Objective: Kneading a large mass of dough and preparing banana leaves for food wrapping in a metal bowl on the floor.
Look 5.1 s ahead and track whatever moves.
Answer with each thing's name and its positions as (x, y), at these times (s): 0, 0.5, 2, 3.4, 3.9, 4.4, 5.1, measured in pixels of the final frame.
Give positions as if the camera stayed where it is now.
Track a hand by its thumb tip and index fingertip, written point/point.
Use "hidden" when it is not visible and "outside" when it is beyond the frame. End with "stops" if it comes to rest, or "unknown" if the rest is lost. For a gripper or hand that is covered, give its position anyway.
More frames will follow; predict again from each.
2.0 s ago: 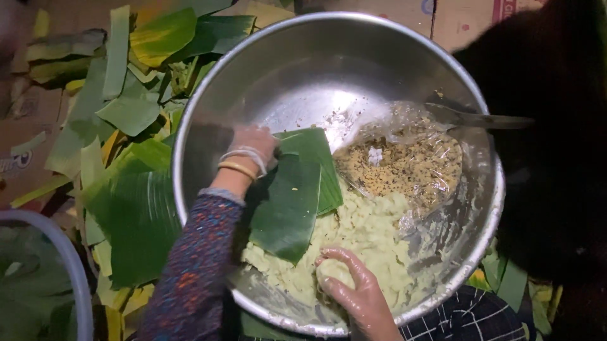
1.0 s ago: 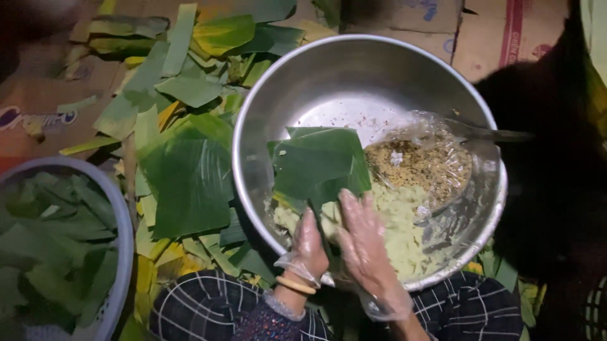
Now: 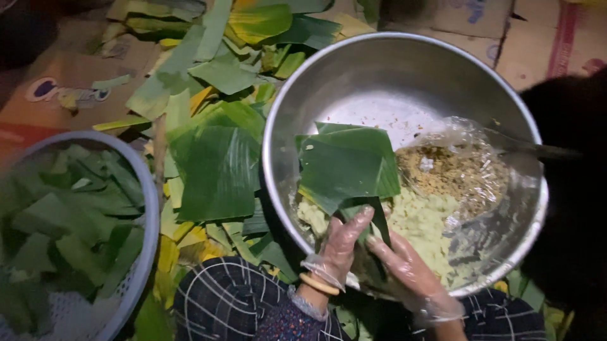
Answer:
large metal bowl: (405, 166) (405, 166) (410, 151) (423, 162) (430, 180) (427, 183) (432, 195)
small dark banana leaf piece: (368, 225) (354, 240) hidden hidden hidden hidden hidden
left hand: (370, 209)/(371, 201) (362, 204)/(366, 219) (148, 304)/(125, 293) unknown
right hand: (369, 245)/(359, 225) (360, 234)/(348, 224) (404, 268)/(397, 261) (420, 272)/(406, 258) (394, 288)/(386, 280) (388, 292)/(389, 290) (399, 326)/(405, 323)

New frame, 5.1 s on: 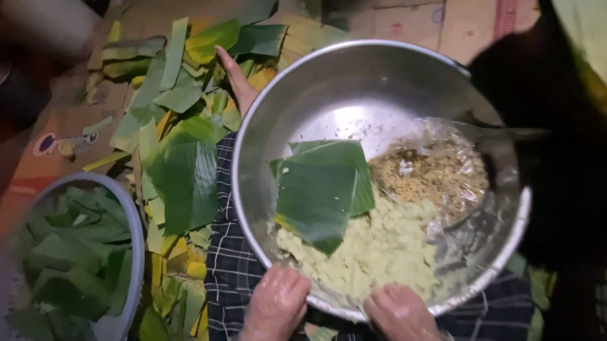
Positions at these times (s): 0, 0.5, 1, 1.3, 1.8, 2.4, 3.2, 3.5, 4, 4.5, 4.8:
large metal bowl: (381, 180) (368, 177) stops
large dark banana leaf piece: (315, 202) (315, 202) (315, 202) (315, 202) (315, 202) (329, 191) (334, 176) stops
left hand: (300, 292)/(304, 285) (269, 187)/(270, 176) (263, 186)/(266, 177) (262, 186)/(267, 176) (294, 195)/(293, 179) (335, 165)/(339, 163) (322, 217)/(342, 195) (300, 200)/(309, 181) (300, 192)/(300, 183) (325, 210)/(325, 202) (330, 193)/(350, 193)
right hand: (365, 313)/(373, 310) (337, 211)/(332, 204) (330, 161)/(336, 164) (299, 175)/(288, 165) (370, 147)/(374, 145) (379, 226)/(378, 224) (370, 259)/(372, 243) (323, 286)/(337, 289) (326, 290)/(322, 284) (379, 313)/(376, 302) (346, 215)/(339, 226)

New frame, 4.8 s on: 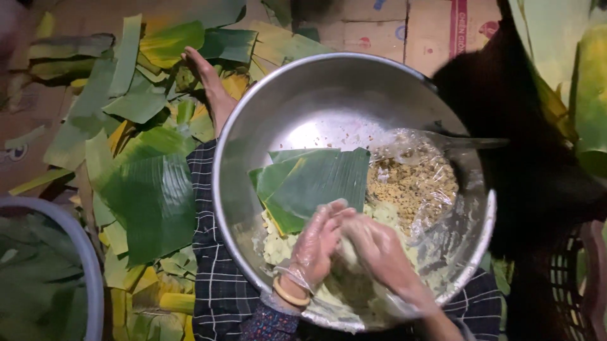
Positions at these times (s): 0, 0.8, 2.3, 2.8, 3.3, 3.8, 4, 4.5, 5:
large dark banana leaf piece: (322, 186) (322, 186) (242, 126) (161, 186) stops
pale green dough ball with filling: (347, 242) (299, 220) (368, 285) (393, 242) (326, 235) (323, 233) (318, 232) (334, 226) (337, 218)
left hand: (325, 207)/(343, 204) (282, 205)/(300, 202) (209, 144)/(205, 159) (296, 212)/(294, 188) (332, 215)/(333, 208) (329, 213)/(334, 206) (320, 209)/(325, 203) (342, 217)/(338, 202) (320, 204)/(331, 194)
right hand: (344, 228)/(336, 239) (349, 294)/(354, 297) (356, 288)/(358, 273) (389, 256)/(376, 241) (337, 233)/(326, 220) (388, 197)/(384, 190) (385, 192)/(378, 172) (396, 191)/(385, 192) (358, 208)/(354, 206)

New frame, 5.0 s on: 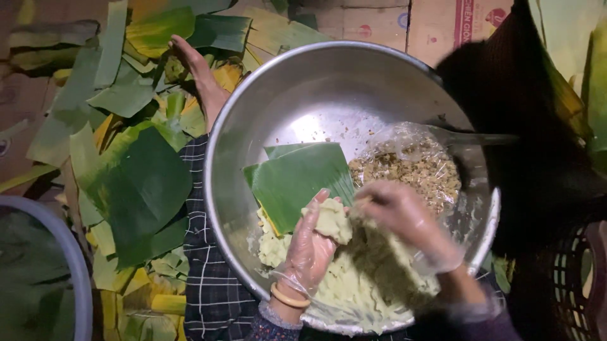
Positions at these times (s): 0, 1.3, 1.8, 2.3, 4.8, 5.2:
bright green banana leaf piece: (303, 186) (303, 186) (303, 186) (303, 186) (308, 187) (272, 153)
pale green dough ball with filling: (331, 220) (317, 220) (317, 224) (321, 220) (388, 285) (378, 284)
left hand: (312, 206)/(325, 194) (310, 207)/(309, 192) (291, 201)/(309, 188) (314, 211)/(315, 197) (275, 206)/(251, 198) (238, 168)/(240, 169)
right hand: (352, 210)/(349, 207) (319, 221)/(321, 224) (331, 226)/(330, 191) (324, 239)/(323, 214) (388, 275)/(379, 260) (375, 266)/(366, 262)

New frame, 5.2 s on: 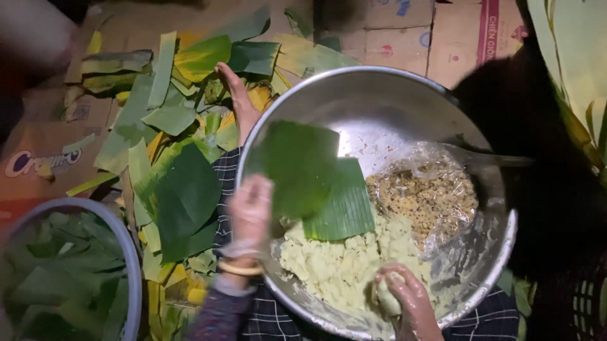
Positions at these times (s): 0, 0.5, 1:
bright green banana leaf piece: (294, 169) (194, 183) (194, 183)
ribbed banana leaf piece: (341, 202) (341, 202) (301, 162)
left hand: (264, 181)/(266, 182) (243, 195)/(217, 165) (271, 174)/(283, 164)

